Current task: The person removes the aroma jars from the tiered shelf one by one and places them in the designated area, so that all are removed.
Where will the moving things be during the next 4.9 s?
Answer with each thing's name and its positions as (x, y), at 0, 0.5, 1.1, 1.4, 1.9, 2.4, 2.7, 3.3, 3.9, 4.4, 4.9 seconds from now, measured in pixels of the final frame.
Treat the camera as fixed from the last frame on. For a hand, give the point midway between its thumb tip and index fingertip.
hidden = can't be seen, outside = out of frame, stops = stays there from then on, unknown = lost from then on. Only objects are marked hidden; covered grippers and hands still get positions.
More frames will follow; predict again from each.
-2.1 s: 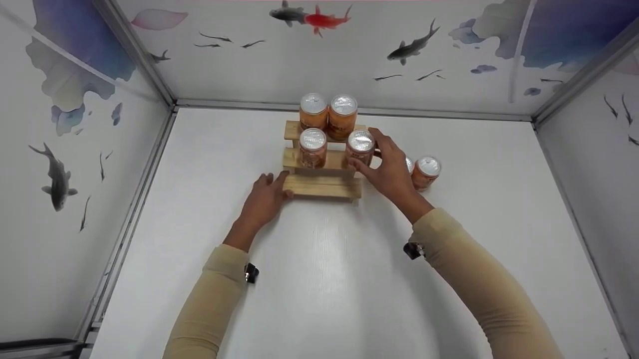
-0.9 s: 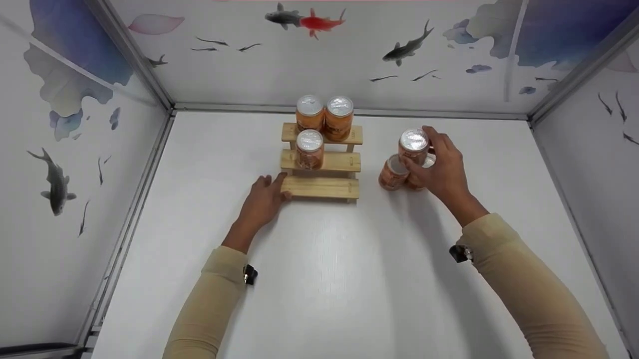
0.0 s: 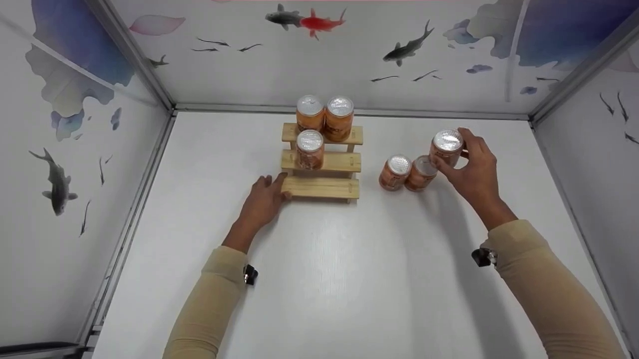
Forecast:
reddish-orange jar with silver lid: (445, 149) (457, 151) (459, 161) (455, 166) (450, 172) stops
right hand: (449, 146) (460, 148) (460, 158) (458, 164) (452, 171) (451, 174) (451, 174) (452, 174) (456, 170) (452, 161) (428, 152)

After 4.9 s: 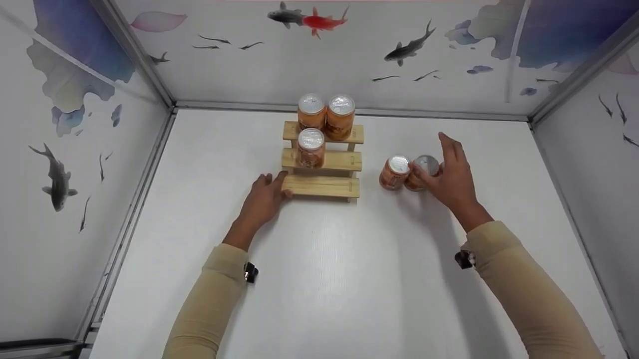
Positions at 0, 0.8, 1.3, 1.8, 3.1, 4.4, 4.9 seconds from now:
right hand: (429, 151) (370, 151) (349, 157) (332, 154) (317, 146) (318, 147) (327, 148)

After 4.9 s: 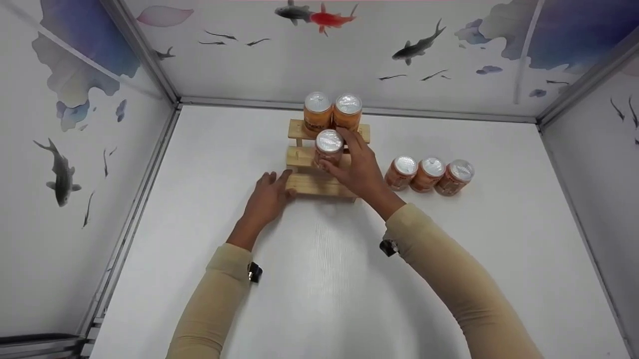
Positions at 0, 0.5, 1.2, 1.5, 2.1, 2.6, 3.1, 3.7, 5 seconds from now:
reddish-orange jar with silver lid: (329, 149) (346, 152) (369, 159) (375, 163) (384, 168) (391, 176) (395, 183) (400, 193) (402, 196)
right hand: (333, 148) (350, 151) (373, 158) (380, 159) (389, 166) (396, 173) (401, 183) (405, 192) (407, 195)

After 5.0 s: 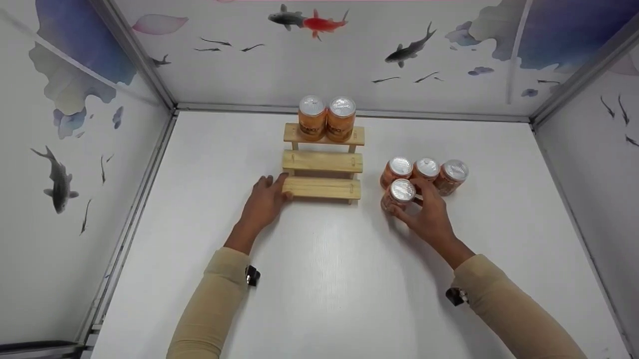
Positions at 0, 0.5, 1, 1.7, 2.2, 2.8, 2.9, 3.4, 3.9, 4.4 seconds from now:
right hand: (402, 196) (403, 196) (403, 196) (406, 194) (409, 183) (403, 166) (402, 164) (384, 150) (365, 141) (357, 129)

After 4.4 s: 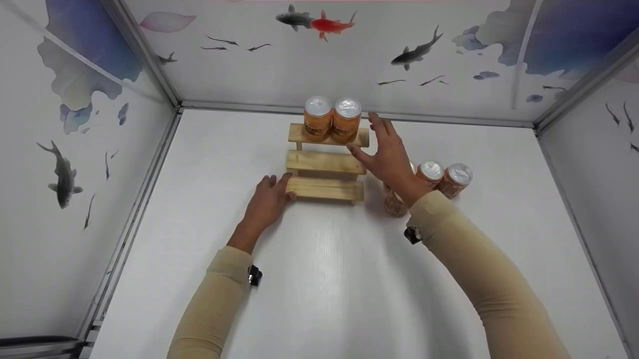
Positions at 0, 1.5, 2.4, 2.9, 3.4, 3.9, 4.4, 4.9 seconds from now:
bright orange jar with silver lid: (346, 120) (346, 119) (346, 120) (349, 120) (355, 120) (364, 123) (374, 127) (381, 133)
right hand: (362, 131) (351, 115) (351, 116) (352, 116) (358, 117) (368, 121) (377, 124) (386, 129)

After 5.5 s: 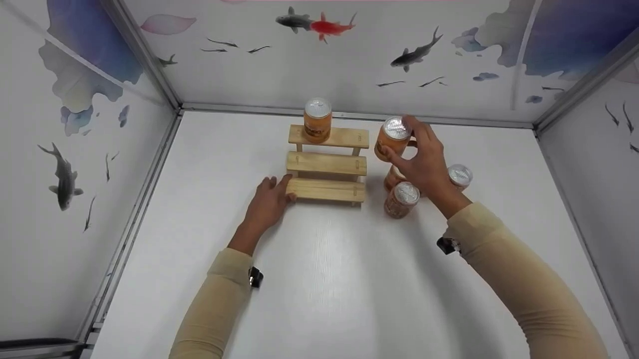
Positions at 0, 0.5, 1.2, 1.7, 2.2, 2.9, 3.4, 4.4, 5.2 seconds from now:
bright orange jar with silver lid: (392, 139) (399, 144) (410, 150) (417, 155) (425, 162) (431, 170) (439, 175) (441, 187) (436, 196)
right hand: (396, 135) (403, 140) (415, 147) (423, 151) (429, 158) (436, 166) (444, 171) (444, 183) (439, 191)

